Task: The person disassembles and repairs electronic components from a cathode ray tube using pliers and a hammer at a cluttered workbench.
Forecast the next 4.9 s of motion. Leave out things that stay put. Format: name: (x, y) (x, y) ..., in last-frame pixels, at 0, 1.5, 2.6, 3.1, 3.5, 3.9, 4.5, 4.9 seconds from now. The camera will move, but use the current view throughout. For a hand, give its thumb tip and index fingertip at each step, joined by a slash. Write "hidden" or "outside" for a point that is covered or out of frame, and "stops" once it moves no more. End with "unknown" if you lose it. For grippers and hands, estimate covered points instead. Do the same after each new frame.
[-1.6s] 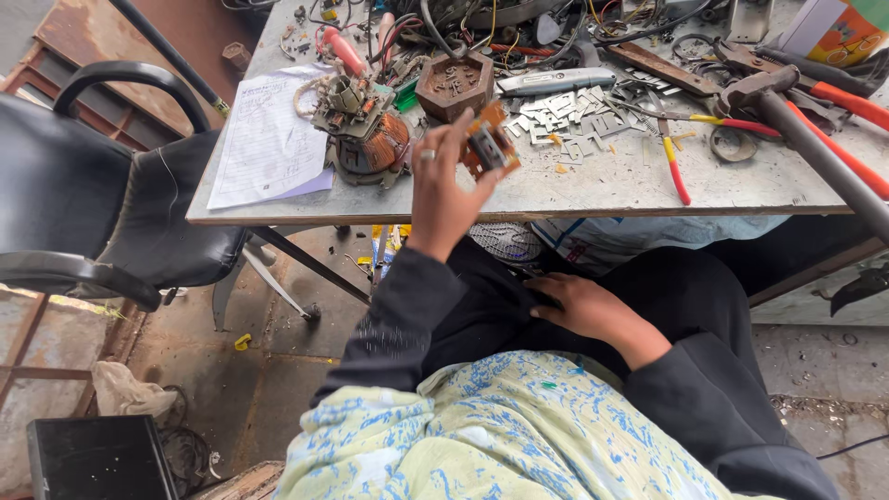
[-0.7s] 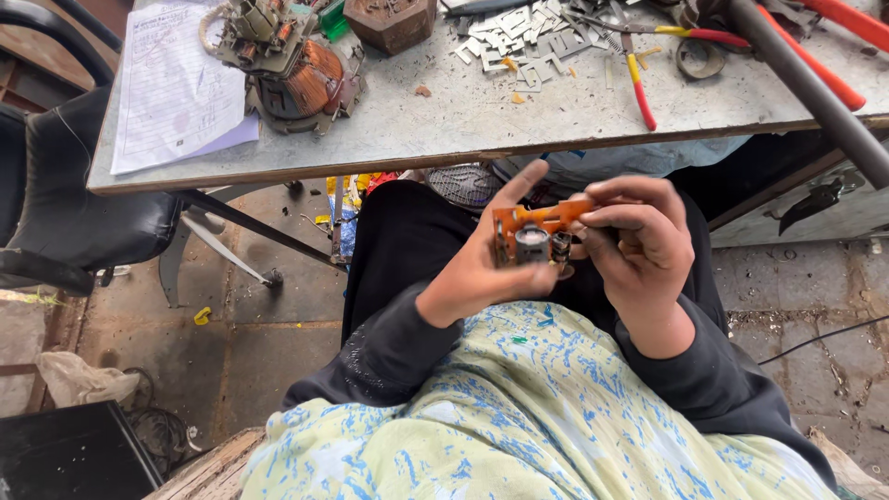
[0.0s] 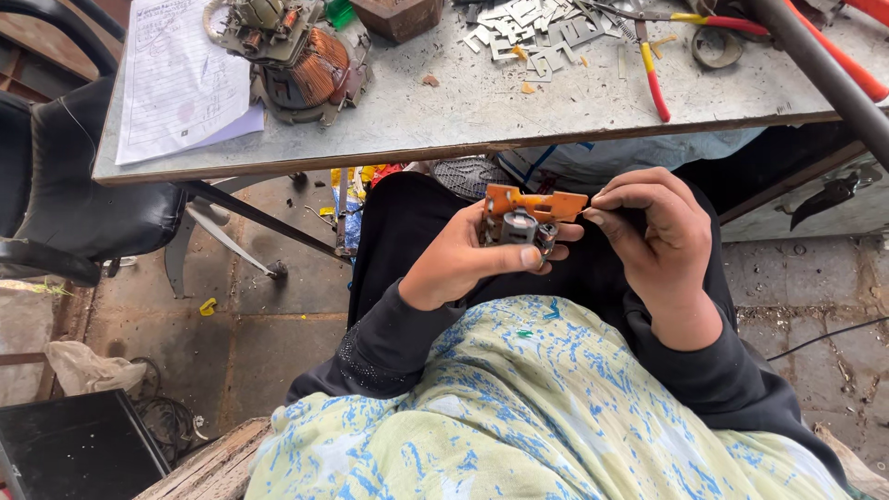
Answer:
orange circuit board with gray socket: (528, 219) (507, 199) (468, 182) (454, 189) (457, 188) (456, 191) (425, 176) (400, 157)
pliers with red and yellow handles: (642, 22) (642, 22) outside (619, 127) (501, 196) (489, 215) (491, 259) (483, 346)
left hand: (537, 257)/(561, 208) (506, 207)/(532, 174) (416, 160)/(486, 143) (400, 163)/(470, 130) (400, 157)/(472, 133) (404, 173)/(466, 137) (404, 168)/(428, 129) (392, 151)/(416, 122)
right hand: (592, 211)/(606, 200) (590, 183)/(610, 148) (793, 63)/(760, 75) (661, 181)/(650, 195) (572, 256)/(548, 230) (526, 267)/(513, 216) (512, 250)/(487, 245) (492, 338)/(480, 353)

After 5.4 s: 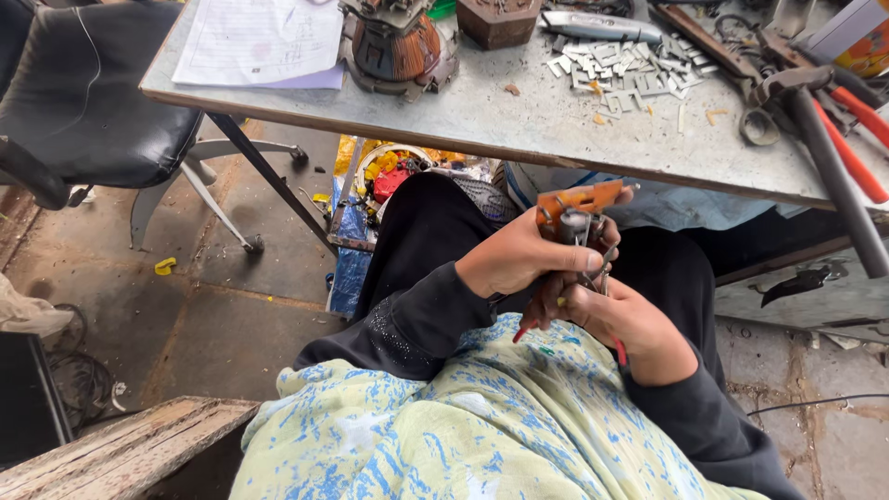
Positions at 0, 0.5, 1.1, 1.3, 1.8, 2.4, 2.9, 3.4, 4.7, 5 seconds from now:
orange circuit board with gray socket: (578, 217) (521, 181) (516, 183) (520, 184) (535, 196) stops
pliers with red and yellow handles: (583, 282) (593, 245) (558, 233) (558, 232) (568, 237) (596, 233) (592, 235) (582, 237) (572, 247) (573, 247)
left hand: (594, 260)/(626, 194) (493, 159)/(543, 138) (465, 155)/(530, 148) (473, 153)/(531, 143) (489, 154)/(559, 141) (485, 145)/(561, 150) (484, 146)/(562, 153) (495, 148)/(565, 150) (522, 159)/(561, 152) (521, 157)/(560, 148)
right hand: (581, 295)/(551, 295) (592, 342)/(553, 249) (561, 270)/(586, 212) (566, 268)/(582, 214) (584, 269)/(582, 222) (609, 260)/(618, 219) (606, 265)/(610, 218) (598, 268)/(597, 222) (575, 273)/(578, 240) (572, 279)/(577, 243)

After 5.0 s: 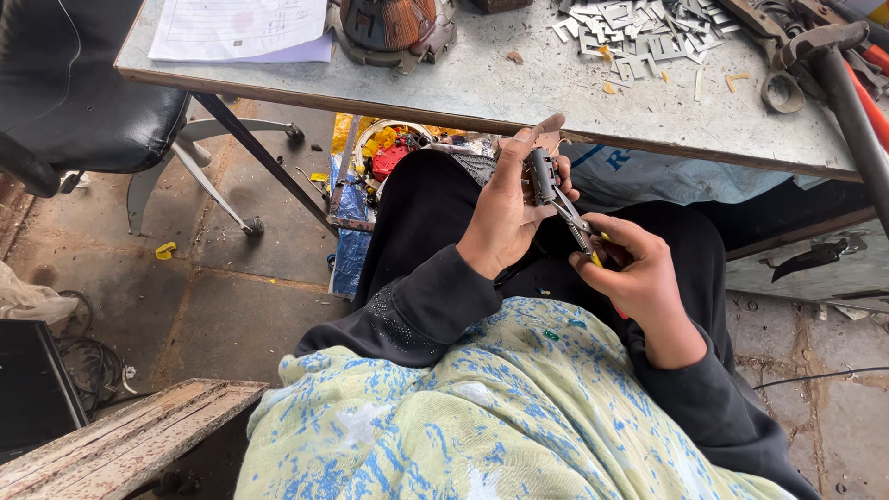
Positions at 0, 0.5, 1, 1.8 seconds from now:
left hand: (523, 132)/(565, 120) (497, 124)/(560, 116) (509, 132)/(556, 116) (535, 113)/(568, 86)
right hand: (576, 260)/(581, 222) (594, 251)/(601, 215) (597, 246)/(599, 210) (576, 258)/(583, 223)

